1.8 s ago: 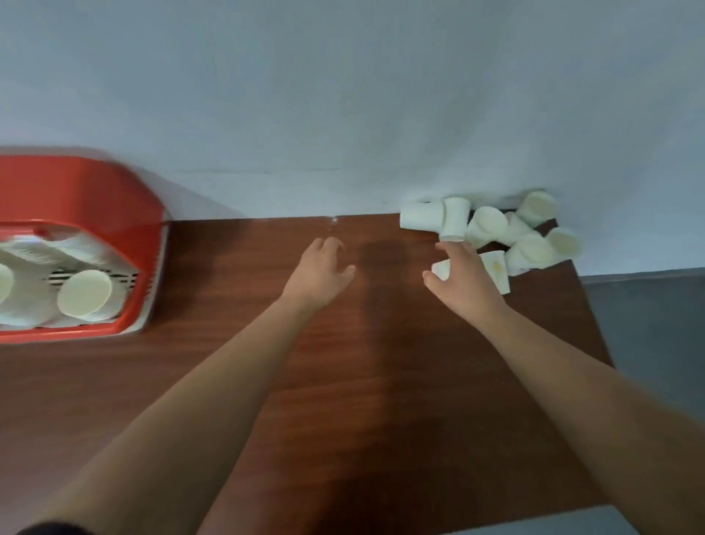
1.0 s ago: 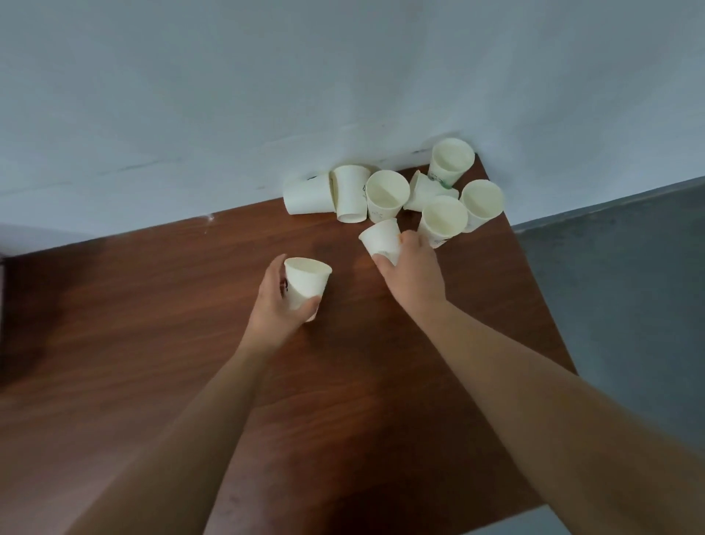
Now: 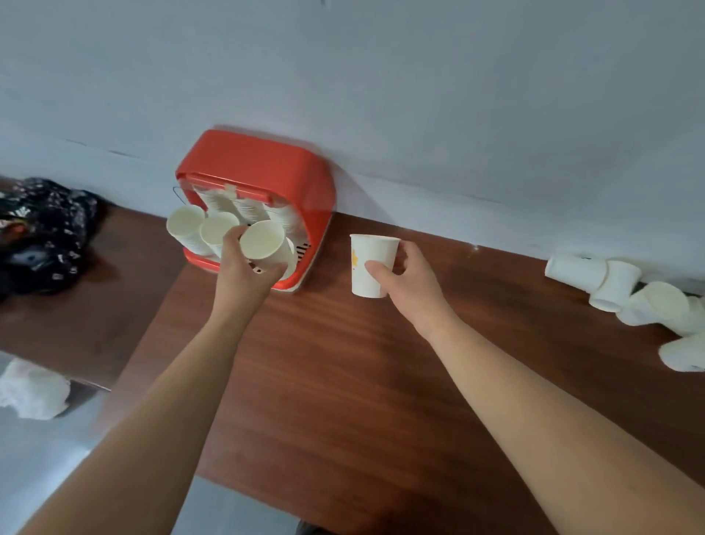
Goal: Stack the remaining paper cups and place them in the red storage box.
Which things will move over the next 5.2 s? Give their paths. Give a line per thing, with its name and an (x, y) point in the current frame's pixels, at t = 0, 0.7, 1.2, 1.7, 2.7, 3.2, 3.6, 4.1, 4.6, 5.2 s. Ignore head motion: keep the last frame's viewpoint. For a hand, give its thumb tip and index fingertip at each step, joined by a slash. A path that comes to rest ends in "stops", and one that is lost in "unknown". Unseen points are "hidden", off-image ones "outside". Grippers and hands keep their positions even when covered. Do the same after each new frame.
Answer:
white paper cup with yellow print: (372, 265) (302, 242) (252, 226) (266, 244) (276, 253) stops
white paper cup with dark print: (575, 272) (575, 272) (575, 272) (575, 272) (575, 272) (575, 272) (586, 274) (565, 289) (461, 309) (237, 262)
white paper cup with faint print: (654, 303) (654, 303) (654, 303) (654, 303) (654, 303) (654, 303) (649, 302) (655, 315) (558, 326) (333, 267)
left hand: (285, 266)/(249, 226) (276, 244)/(264, 219) (245, 235)/(235, 204) (256, 256)/(254, 229) (306, 306)/(300, 288) (559, 306)/(551, 286) (585, 290)/(594, 260) (590, 305)/(572, 271) (500, 335)/(463, 283) (248, 282)/(210, 240)
right hand: (370, 262)/(391, 241) (299, 249)/(322, 220) (256, 240)/(272, 217) (266, 260)/(277, 235) (391, 306)/(405, 281) (662, 350)/(687, 327) (648, 323)/(675, 303) (668, 336)/(668, 336) (575, 347)/(605, 296) (312, 283)/(353, 232)

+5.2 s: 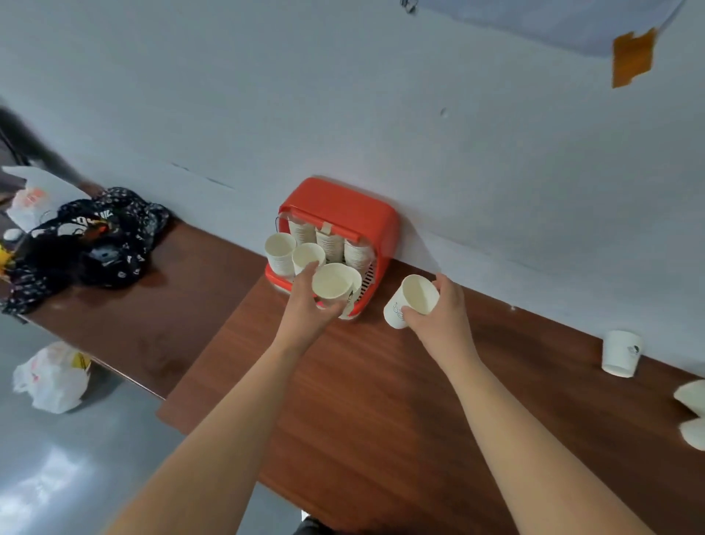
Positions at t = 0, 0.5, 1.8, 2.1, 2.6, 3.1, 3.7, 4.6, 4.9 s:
white paper cup with dark print: (333, 285) (349, 267) hidden hidden hidden hidden hidden hidden hidden
white paper cup with black cartoon: (621, 353) (621, 353) (621, 353) (621, 353) (621, 353) (621, 353) (622, 353) (508, 341) (375, 310)
white paper cup with faint print: (411, 301) (397, 298) (342, 281) stops
white paper cup with black cartoon: (694, 432) (694, 432) (694, 432) (694, 432) (694, 432) (694, 432) (683, 421) (559, 351) (450, 327)
left hand: (350, 302)/(322, 263) (350, 282)/(337, 251) (330, 285)/(333, 270) (318, 306)/(315, 298) (506, 376)/(499, 364) (664, 401)/(651, 394) (639, 356)/(600, 342) (531, 351)/(483, 312) (390, 323)/(363, 283)
right hand: (403, 310)/(437, 275) (386, 300)/(417, 281) (337, 293)/(353, 271) (368, 316)/(386, 302) (613, 441)/(626, 425) outside outside (601, 362)/(607, 352) (463, 331)/(468, 319)

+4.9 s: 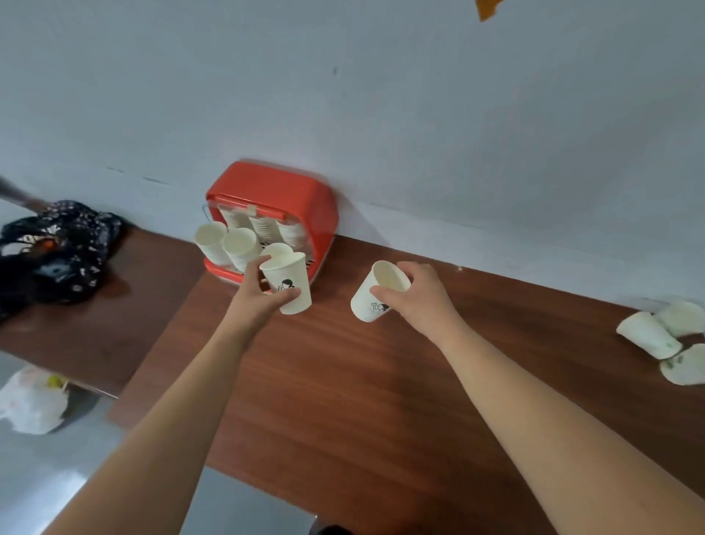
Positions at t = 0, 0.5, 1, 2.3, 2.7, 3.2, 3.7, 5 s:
white paper cup with black cartoon: (289, 282) (257, 236) (278, 254) hidden hidden hidden hidden hidden
white paper cup with black cartoon: (379, 291) (331, 282) (323, 277) (284, 261) stops
white paper cup with small green marks: (649, 334) (649, 334) (649, 334) (649, 334) (649, 334) (649, 334) (646, 335) (480, 329)
white paper cup with green leaf print: (685, 365) (685, 365) (685, 365) (685, 365) (685, 365) (685, 365) (686, 365) (543, 336)
left hand: (301, 292)/(278, 257) (268, 255)/(246, 213) (283, 274)/(268, 238) (260, 260)/(262, 257) (307, 319)/(301, 310) (503, 307)/(493, 288) (655, 336)/(657, 318) (505, 331)/(492, 310)
right hand: (370, 290)/(386, 280) (318, 275)/(341, 256) (309, 268)/(331, 252) (271, 273)/(288, 243) (371, 320)/(390, 301) (618, 365)/(638, 352) outside (560, 342)/(576, 319)

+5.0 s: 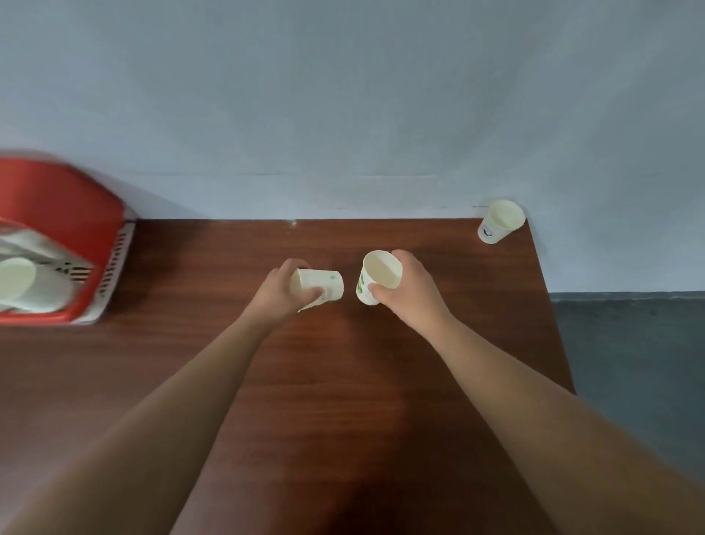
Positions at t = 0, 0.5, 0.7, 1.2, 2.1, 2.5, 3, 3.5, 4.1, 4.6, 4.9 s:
white paper cup with small green marks: (318, 287) (1, 292) outside (70, 281) hidden hidden hidden hidden hidden hidden hidden
white paper cup with green leaf print: (378, 276) (155, 285) (103, 280) (74, 267) (27, 280) (15, 277) (9, 283) stops
white paper cup with black logo: (500, 221) (500, 221) (500, 221) (500, 221) (500, 221) (500, 221) (500, 221) (500, 221) (500, 221) (487, 225) (415, 229)
left hand: (320, 290)/(308, 269) outside outside (20, 298)/(1, 252) outside outside outside (190, 315)/(188, 305) (454, 233)/(448, 227) (489, 232)/(481, 220) (415, 222)/(403, 215)
right hand: (371, 287)/(390, 254) (104, 307)/(132, 259) (40, 305)/(69, 255) (13, 285)/(41, 239) outside/(10, 256) outside/(8, 255) outside/(25, 257) (299, 312)/(325, 287) (525, 242)/(547, 230) (497, 231)/(500, 219) (426, 232)/(433, 219)

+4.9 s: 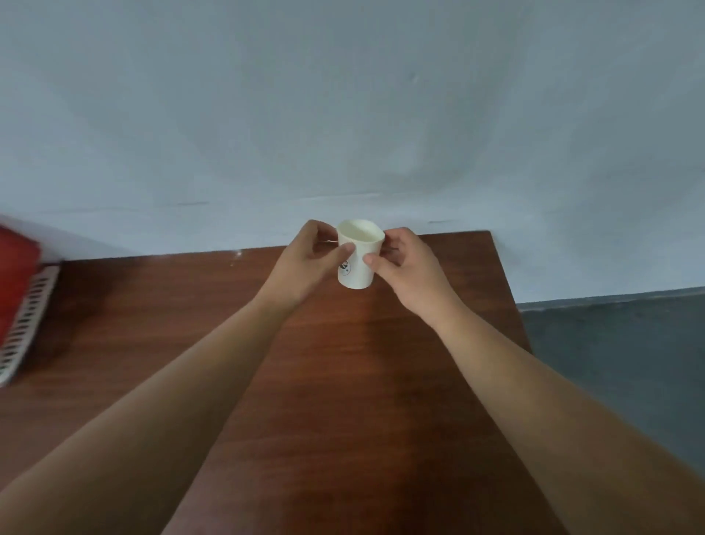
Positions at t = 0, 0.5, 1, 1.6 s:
white paper cup with black logo: (358, 253) outside outside outside
left hand: (349, 246)/(339, 239) outside outside outside
right hand: (365, 256)/(375, 240) outside outside outside

